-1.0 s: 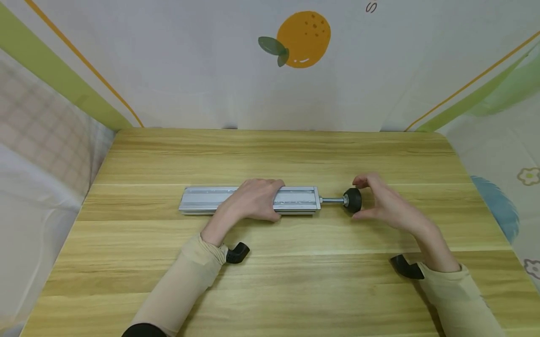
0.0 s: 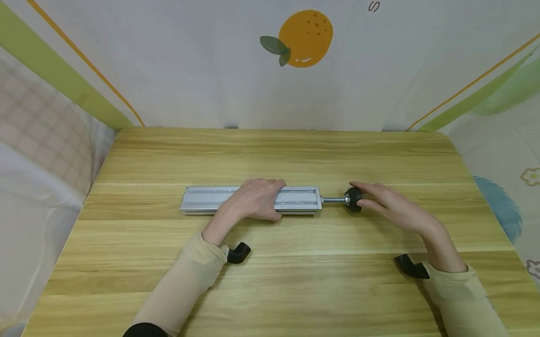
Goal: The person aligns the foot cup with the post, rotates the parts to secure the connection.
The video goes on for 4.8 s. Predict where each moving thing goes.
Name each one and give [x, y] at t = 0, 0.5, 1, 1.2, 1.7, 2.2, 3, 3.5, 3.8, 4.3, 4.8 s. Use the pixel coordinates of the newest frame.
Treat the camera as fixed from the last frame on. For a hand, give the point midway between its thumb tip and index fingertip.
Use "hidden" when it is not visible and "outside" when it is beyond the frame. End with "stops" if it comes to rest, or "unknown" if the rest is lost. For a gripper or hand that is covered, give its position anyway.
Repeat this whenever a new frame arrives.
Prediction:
right hand: [351, 191] [350, 204] [349, 194] [350, 192] [348, 203] [348, 196] [349, 203] [350, 197] [350, 191] [350, 190] [350, 203]

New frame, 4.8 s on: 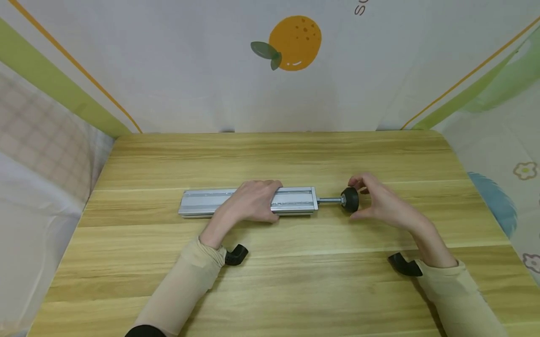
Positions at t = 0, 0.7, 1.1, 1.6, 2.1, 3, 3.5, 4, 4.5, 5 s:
right hand: [346, 202] [345, 201] [344, 196] [345, 192] [345, 200] [346, 192] [346, 190] [345, 201] [345, 199] [345, 195]

